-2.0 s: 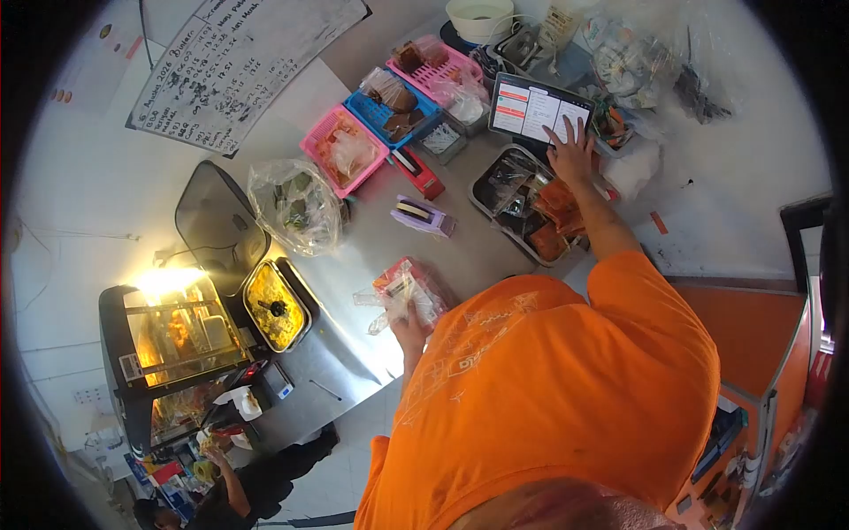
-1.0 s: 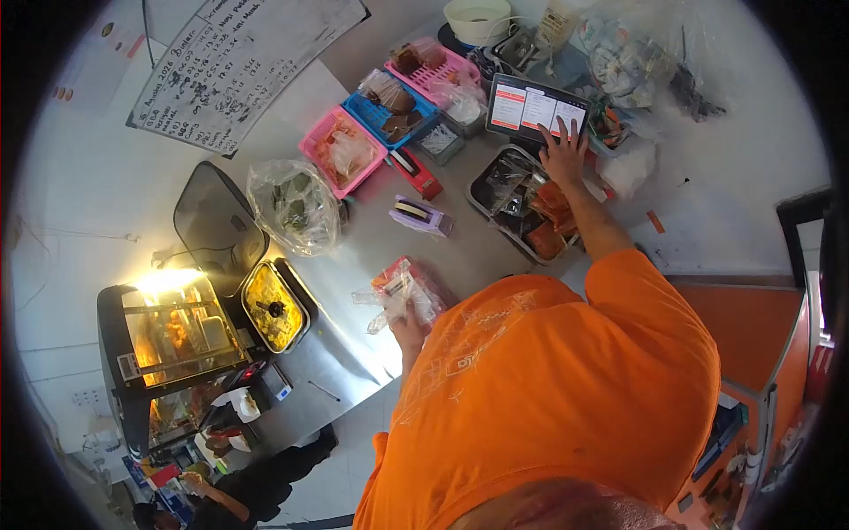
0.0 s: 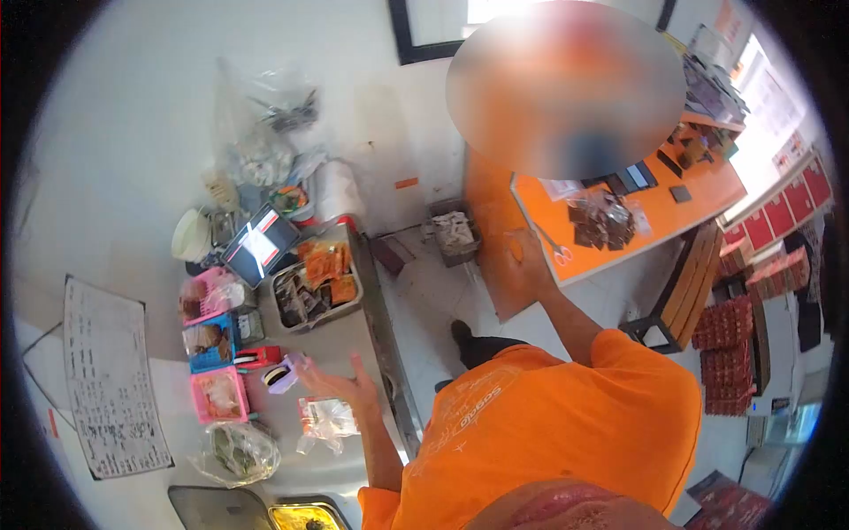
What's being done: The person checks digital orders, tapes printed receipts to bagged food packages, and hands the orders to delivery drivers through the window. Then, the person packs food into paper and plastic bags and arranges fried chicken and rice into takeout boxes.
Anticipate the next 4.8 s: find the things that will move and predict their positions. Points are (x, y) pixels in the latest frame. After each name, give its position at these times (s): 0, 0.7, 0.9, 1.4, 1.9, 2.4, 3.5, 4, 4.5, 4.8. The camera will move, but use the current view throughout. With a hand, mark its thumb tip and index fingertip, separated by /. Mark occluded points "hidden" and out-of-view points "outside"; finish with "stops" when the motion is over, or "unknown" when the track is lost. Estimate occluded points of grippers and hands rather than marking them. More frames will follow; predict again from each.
printed paper receipt: hidden (643, 108) (643, 108) (640, 115) (638, 114) (610, 198) (359, 424) (323, 403) (305, 397) (309, 403)
left hand: (352, 353)/(307, 357) (558, 276)/(534, 255) (606, 258)/(591, 230) (608, 269)/(592, 246) (605, 275)/(590, 251) (603, 222)/(591, 209) (355, 424)/(356, 418) (319, 404)/(323, 400) (300, 397)/(303, 396) (307, 400)/(313, 400)
right hand: (510, 246)/(510, 235) (650, 135)/(648, 136) (646, 116)/(649, 114) (647, 112)/(650, 111) (645, 111)/(647, 110) (615, 181)/(607, 172) (368, 372)/(359, 370) (285, 366)/(289, 367) (306, 361)/(310, 362) (285, 410)/(288, 411)

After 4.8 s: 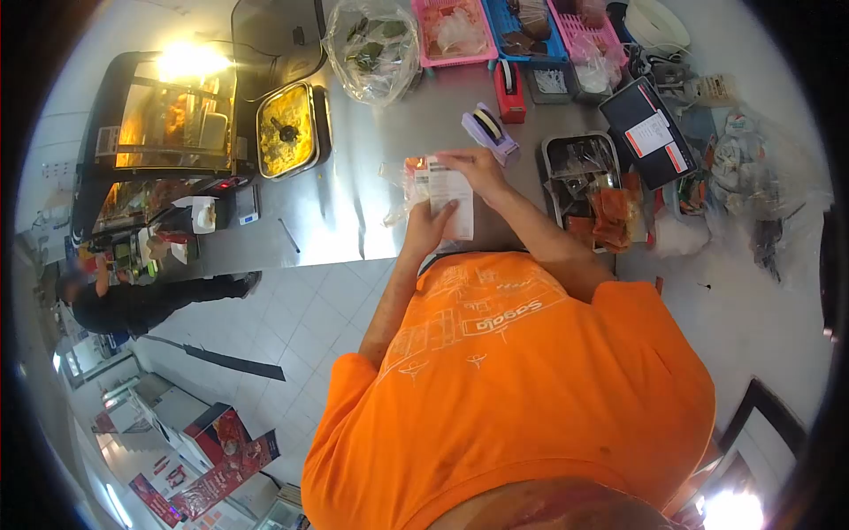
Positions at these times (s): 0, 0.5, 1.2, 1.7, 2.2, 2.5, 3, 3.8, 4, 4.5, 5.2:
bagged red food box: (419, 183) (424, 196) (423, 202) (427, 199) (435, 197) (438, 205) (492, 381) outside outside outside outside
printed paper receipt: (451, 199) (447, 200) (447, 203) (445, 205) (448, 202) (447, 217) (503, 416) outside outside outside outside
left hand: (455, 203)/(454, 203) (441, 230)/(446, 236) (436, 241)/(445, 243) (430, 246)/(440, 251) (427, 249)/(425, 244) (418, 221)/(416, 191) (486, 406)/(501, 385) outside outside outside outside
right hand: (442, 163)/(440, 160) (477, 125)/(492, 110) (516, 161)/(519, 161) (506, 187)/(505, 189) (440, 251)/(440, 257) (476, 292)/(480, 296) (467, 420)/(464, 418) (466, 479)/(464, 475) (466, 492)/(466, 490) outside (514, 529)/outside

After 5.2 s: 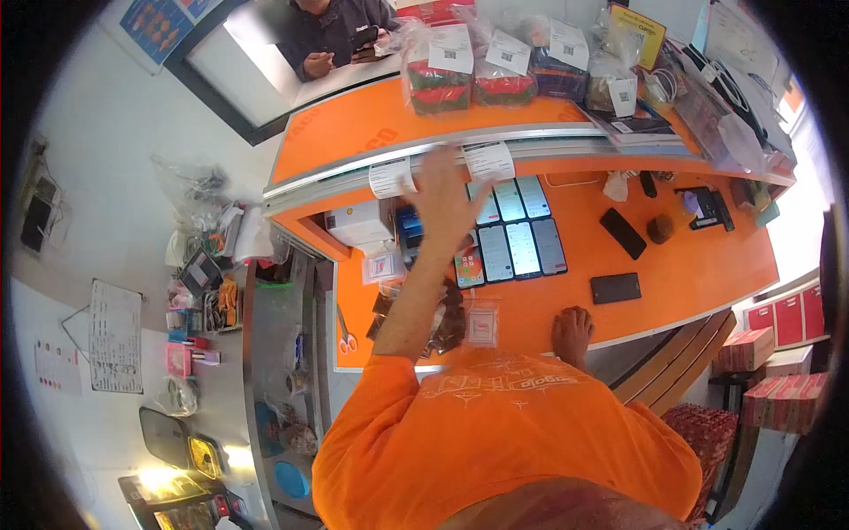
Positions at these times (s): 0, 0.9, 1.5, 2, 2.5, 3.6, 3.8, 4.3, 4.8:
bagged red food box: (504, 70) (504, 70) (496, 69) (506, 71) (503, 70) (412, 69) (447, 66) (527, 57) hidden
left hand: (491, 184)/(454, 150) (563, 116)/(545, 63) (550, 91)/(511, 64) (536, 102)/(515, 73) (518, 63)/(503, 33) (399, 95)/(363, 62) (450, 72)/(425, 50) (509, 71)/(464, 45) (362, 397)/(348, 387)

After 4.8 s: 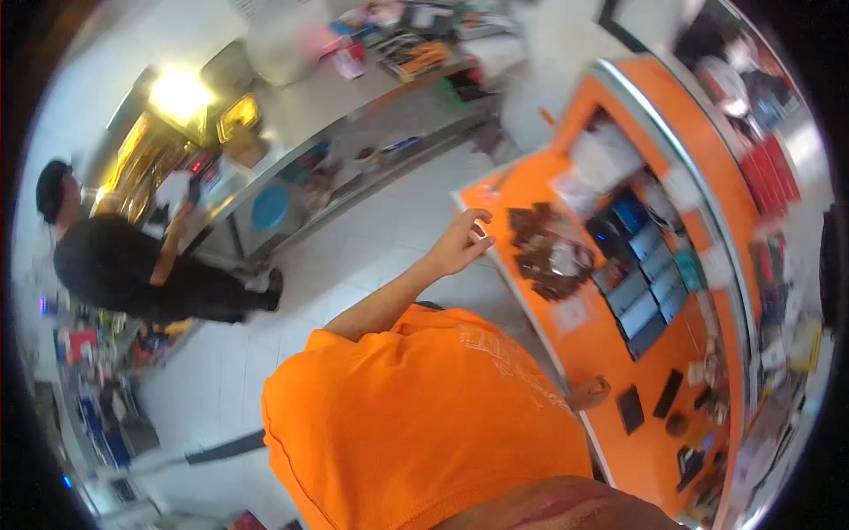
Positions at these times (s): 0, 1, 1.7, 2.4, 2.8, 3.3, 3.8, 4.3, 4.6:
brown paper takeout box: hidden (247, 154) (280, 149) (285, 141) (292, 138) (293, 141) (296, 146) (296, 143) (308, 118)
left hand: (492, 242)/(490, 222) (244, 165)/(226, 163) (257, 138)/(253, 139) (259, 131)/(256, 127) (264, 123)/(265, 121) (266, 122)/(269, 122) (273, 128)/(274, 128) (268, 122)/(269, 119) (240, 108)/(232, 107)
right hand: (601, 374)/(600, 374) (244, 140)/(255, 137) (272, 138)/(266, 130) (270, 126)/(270, 121) (275, 124)/(280, 120) (275, 125)/(279, 125) (279, 129)/(281, 127) (280, 124)/(284, 124) (279, 113)/(290, 98)

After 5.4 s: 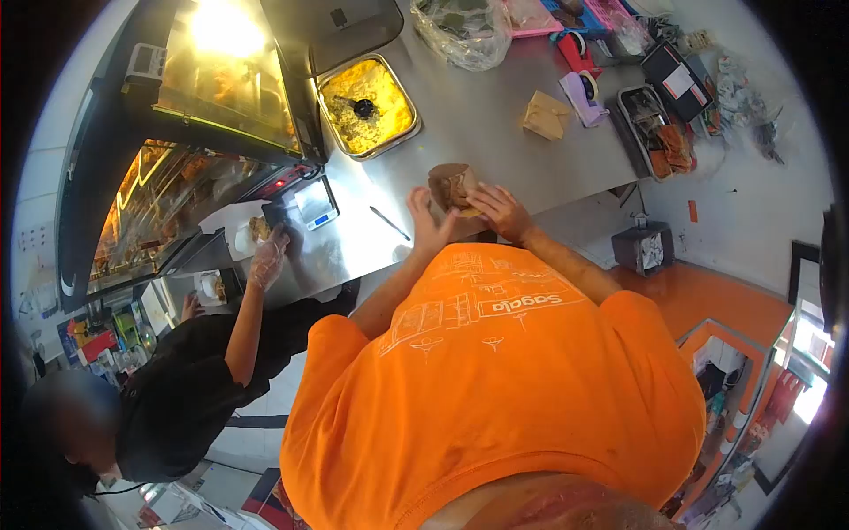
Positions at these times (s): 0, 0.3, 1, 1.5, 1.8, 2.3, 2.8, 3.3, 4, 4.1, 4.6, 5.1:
brown paper takeout box: (452, 188) (457, 186) (470, 195) (463, 195) (464, 196) (464, 202) (543, 150) (553, 118) stops
clear plastic bag: hidden hidden hidden hidden hidden hidden hidden hidden (703, 158) (709, 161) (778, 151) (796, 201)
left hand: (454, 211)/(424, 183) (460, 221)/(454, 194) (464, 204)/(460, 199) (460, 194)/(459, 192) (458, 194)/(460, 194) (460, 203)/(463, 194) (548, 142)/(553, 135) (575, 96)/(569, 78) (596, 84)/(579, 71) (600, 84)/(582, 71) (672, 77)/(665, 66) (720, 145)/(715, 137)
right hand: (482, 216)/(471, 197) (471, 208)/(470, 198) (481, 199)/(483, 184) (469, 196)/(474, 191) (467, 195)/(471, 191) (476, 183)/(478, 182) (568, 134)/(560, 136) (705, 131)/(701, 130) (707, 171)/(706, 173) (715, 172)/(713, 174) (786, 154)/(785, 155) (814, 226)/(811, 228)

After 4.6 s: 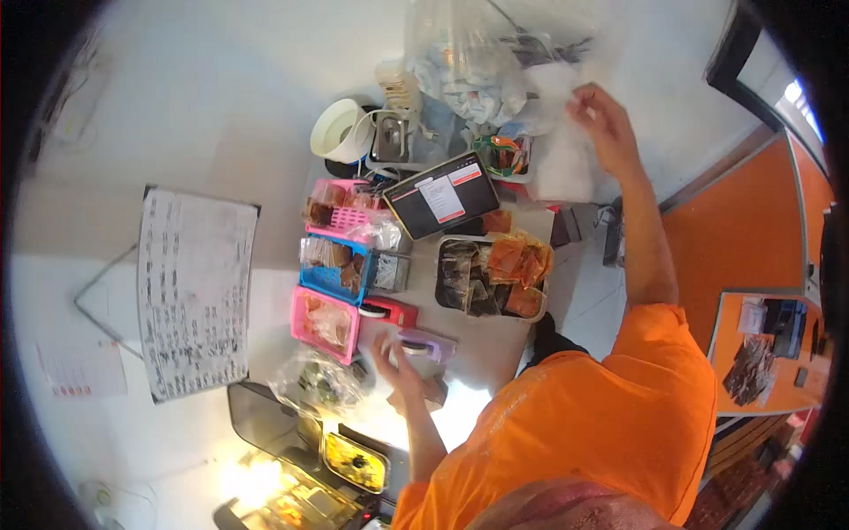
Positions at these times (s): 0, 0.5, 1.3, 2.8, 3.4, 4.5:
clear plastic bag: (560, 126) (558, 476) outside (401, 432) (511, 436) (454, 474)
left hand: (399, 341)/(387, 333) (493, 342)/(490, 317) (524, 518)/(552, 493) (422, 458)/(410, 455) (540, 487)/(541, 488) (420, 489)/(413, 493)
right hand: (570, 108)/(572, 104) (653, 463)/(656, 452) outside (716, 229)/(718, 221) (506, 389)/(501, 382) (462, 457)/(452, 455)

